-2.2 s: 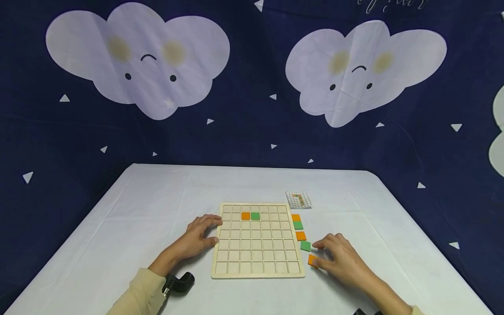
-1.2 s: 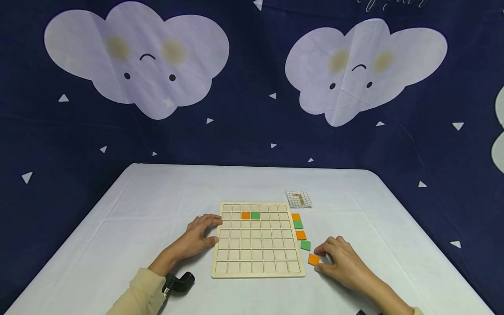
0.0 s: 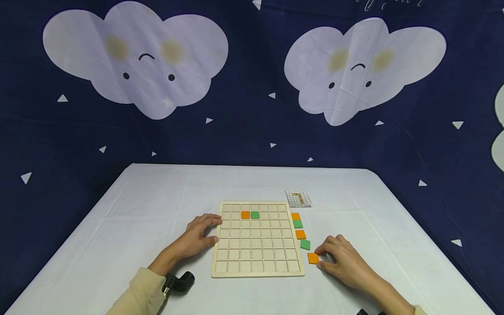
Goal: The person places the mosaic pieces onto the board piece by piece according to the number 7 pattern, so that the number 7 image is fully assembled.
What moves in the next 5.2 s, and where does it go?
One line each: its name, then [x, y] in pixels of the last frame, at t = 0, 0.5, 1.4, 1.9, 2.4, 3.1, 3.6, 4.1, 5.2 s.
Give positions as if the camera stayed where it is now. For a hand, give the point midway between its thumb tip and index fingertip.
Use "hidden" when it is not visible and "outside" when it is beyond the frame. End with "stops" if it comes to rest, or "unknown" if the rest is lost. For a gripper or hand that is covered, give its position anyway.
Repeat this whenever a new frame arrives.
orange square mosaic tile: [313, 258] [312, 256] [304, 246] [298, 240] [291, 232] [284, 224] [278, 219] [274, 215] [267, 210]
right hand: [318, 261] [317, 260] [308, 248] [302, 242] [296, 234] [289, 225] [283, 220] [279, 216] [271, 211]

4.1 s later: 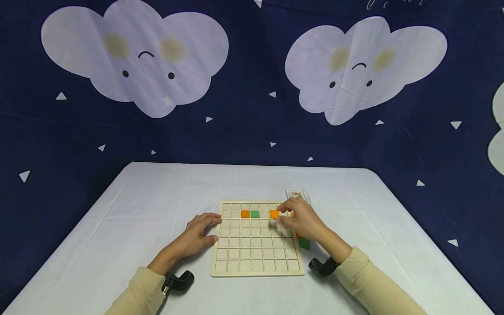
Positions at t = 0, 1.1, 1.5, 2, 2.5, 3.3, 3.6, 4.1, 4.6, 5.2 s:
right hand: [279, 216] [271, 211] [269, 211] [268, 213] [267, 215] [267, 214] [267, 215] [268, 215] [271, 212] [278, 210]

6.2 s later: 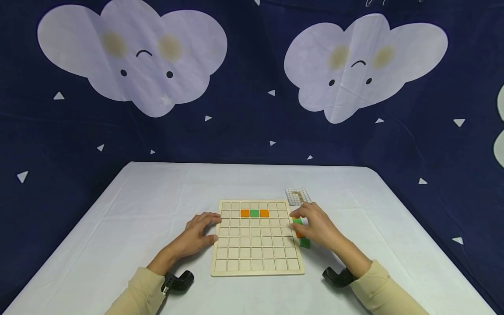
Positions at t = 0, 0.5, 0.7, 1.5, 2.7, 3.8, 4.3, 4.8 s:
right hand: [292, 222] [298, 228] [301, 231] [307, 239] [310, 245] [311, 245] [310, 243] [307, 238]

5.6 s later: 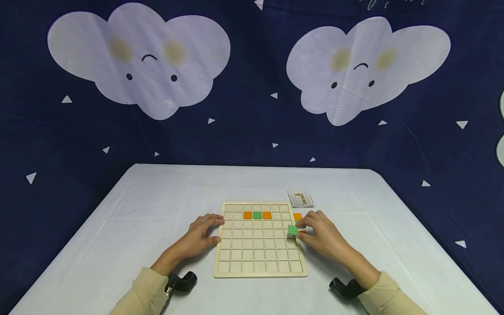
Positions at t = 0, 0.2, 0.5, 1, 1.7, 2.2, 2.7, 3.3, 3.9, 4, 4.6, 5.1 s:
green square mosaic tile: [293, 230] [291, 229] [288, 227] [284, 225] [277, 221] [273, 218] [270, 218] [268, 220] stops
right hand: [298, 232] [295, 231] [293, 229] [289, 226] [282, 222] [278, 219] [274, 219] [272, 220] stops

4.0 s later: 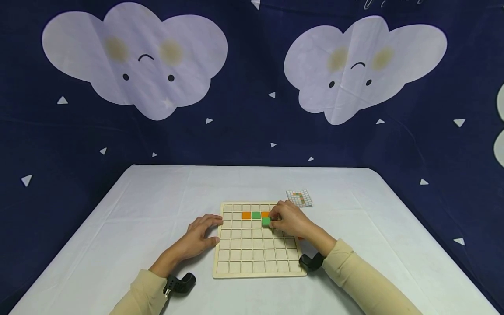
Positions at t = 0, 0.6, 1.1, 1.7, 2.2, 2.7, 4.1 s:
right hand: [270, 223] [270, 224] [270, 224] [270, 223] [273, 221] [277, 220] [295, 228]

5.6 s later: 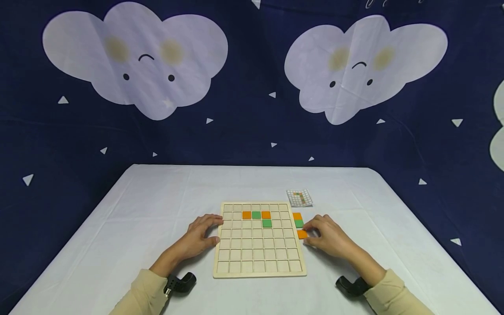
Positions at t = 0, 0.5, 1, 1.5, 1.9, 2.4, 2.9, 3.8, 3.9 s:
orange square mosaic tile: [302, 234] [302, 235] [303, 236] [303, 236] [303, 236] [303, 233] [300, 230] [291, 227] [290, 227]
right hand: [305, 236] [306, 238] [306, 238] [307, 238] [308, 238] [307, 235] [304, 232] [294, 229] [294, 228]

